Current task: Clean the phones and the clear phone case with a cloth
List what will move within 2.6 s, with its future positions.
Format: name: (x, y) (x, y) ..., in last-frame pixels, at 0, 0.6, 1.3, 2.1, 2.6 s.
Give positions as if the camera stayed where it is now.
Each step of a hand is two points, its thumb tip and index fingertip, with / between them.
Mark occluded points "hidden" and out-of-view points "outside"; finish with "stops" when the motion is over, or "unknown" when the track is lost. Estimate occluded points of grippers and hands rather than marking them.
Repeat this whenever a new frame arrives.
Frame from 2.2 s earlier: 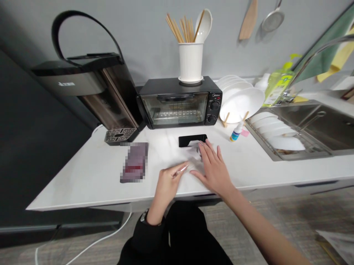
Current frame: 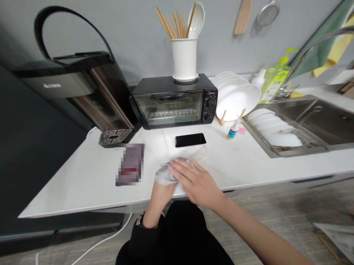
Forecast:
clear phone case: (189, 160) (192, 141) (189, 151) (190, 156) (187, 150)
light gray cleaning cloth: (169, 172) (199, 118) (189, 129) (192, 137) (192, 135)
left hand: (179, 171)/(181, 171) (195, 145)/(193, 136) (189, 147)/(187, 147) (192, 150)/(187, 143) (190, 148)/(184, 140)
right hand: (184, 180)/(173, 164) (200, 122)/(196, 129) (193, 127)/(188, 123) (192, 131)/(196, 135) (192, 130)/(192, 133)

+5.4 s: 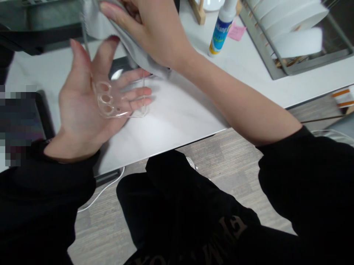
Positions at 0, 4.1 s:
clear phone case: (116, 63) (94, 94)
light gray cleaning cloth: (124, 37) (104, 66)
left hand: (83, 22)/(124, 30) (101, 71)/(109, 95)
right hand: outside/(129, 23) (99, 86)/(76, 87)

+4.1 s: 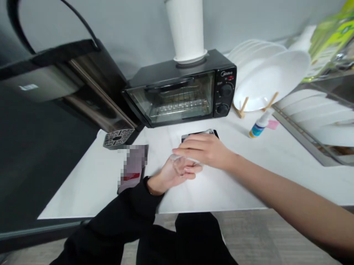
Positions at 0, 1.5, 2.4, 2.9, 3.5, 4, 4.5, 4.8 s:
clear phone case: (185, 160) hidden (190, 158) (187, 162) (190, 156) (173, 127) (202, 149) (196, 150)
light gray cleaning cloth: (194, 147) (188, 154) (197, 146) (192, 149) (198, 145) (193, 137) (198, 137) (199, 132)
right hand: (188, 156)/(178, 155) (186, 162)/(178, 153) (190, 147)/(182, 143) (188, 154)/(179, 149) (192, 143)/(187, 140) (197, 126)/(194, 128) (198, 122)/(193, 115) (196, 124)/(194, 125)

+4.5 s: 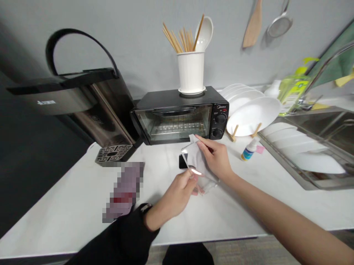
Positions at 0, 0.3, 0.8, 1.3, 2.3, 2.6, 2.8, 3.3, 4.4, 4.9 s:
clear phone case: (200, 169) (195, 169) (196, 175) (195, 174) (193, 173) (194, 174) (194, 176) (194, 175) (191, 166) (193, 169)
light gray cleaning cloth: (197, 157) (198, 152) (200, 154) (200, 157) (200, 158) (199, 156) (201, 154) (199, 155) (193, 151) (194, 156)
left hand: (199, 174)/(201, 181) (190, 164)/(191, 165) (194, 165)/(187, 156) (191, 168)/(187, 157) (192, 167)/(187, 157) (192, 168)/(189, 157) (192, 168)/(190, 157) (191, 168)/(190, 157) (186, 163)/(174, 149) (187, 166)/(174, 149)
right hand: (198, 143)/(193, 137) (196, 144)/(193, 145) (201, 139)/(193, 134) (196, 146)/(196, 153) (198, 148)/(194, 151) (198, 148)/(195, 151) (197, 148)/(199, 154) (198, 147)/(199, 153) (193, 152)/(193, 138) (187, 163)/(192, 146)

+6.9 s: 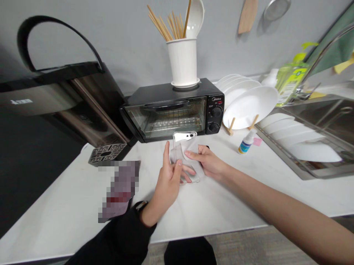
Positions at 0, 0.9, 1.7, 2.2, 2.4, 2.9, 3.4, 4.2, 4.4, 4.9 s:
clear phone case: (186, 157) (188, 159) (189, 178) (178, 164) (182, 170) (174, 163) (174, 163) (182, 169) (178, 164) (173, 165)
light gray cleaning cloth: (187, 157) (206, 143) (191, 154) (179, 160) (182, 152) (172, 170) (185, 162) (186, 149) (177, 171) (175, 181)
left hand: (183, 159)/(168, 144) (178, 154)/(200, 160) (196, 170)/(195, 155) (164, 149)/(180, 143) (164, 151)/(185, 147) (166, 149)/(180, 144) (168, 151)/(180, 144) (173, 153)/(186, 148) (168, 152)/(184, 146) (158, 149)/(180, 144)
right hand: (184, 151)/(182, 159) (218, 126)/(200, 129) (192, 152)/(180, 136) (179, 178)/(167, 164) (181, 181)/(171, 156) (185, 189)/(172, 181) (186, 174)/(180, 174) (183, 182)/(172, 158) (180, 197)/(166, 166) (177, 205)/(165, 165)

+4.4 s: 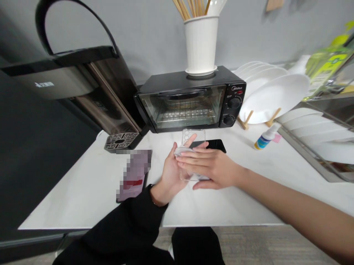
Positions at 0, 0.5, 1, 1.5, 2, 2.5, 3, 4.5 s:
clear phone case: (194, 155) (190, 155) (190, 154) (184, 151) (171, 148) (174, 152) stops
light gray cleaning cloth: (191, 162) (188, 171) (187, 165) (192, 151) (207, 137) (221, 125) (216, 136) (218, 166)
lavender phone with black screen: (207, 147) (207, 147) (207, 147) (207, 147) (207, 147) (219, 150) (213, 167) (207, 185)
left hand: (180, 143)/(196, 137) (171, 139)/(192, 136) (170, 139)/(191, 135) (171, 141)/(185, 134) (174, 144)/(170, 137) (211, 160)/(210, 147) (200, 152)/(199, 154) (207, 194)/(188, 160)
right hand: (193, 186)/(179, 156) (190, 194)/(178, 154) (188, 201)/(177, 155) (185, 188)/(176, 154) (218, 130)/(207, 134) (232, 121)/(215, 119) (221, 124)/(210, 125) (209, 197)/(206, 168)

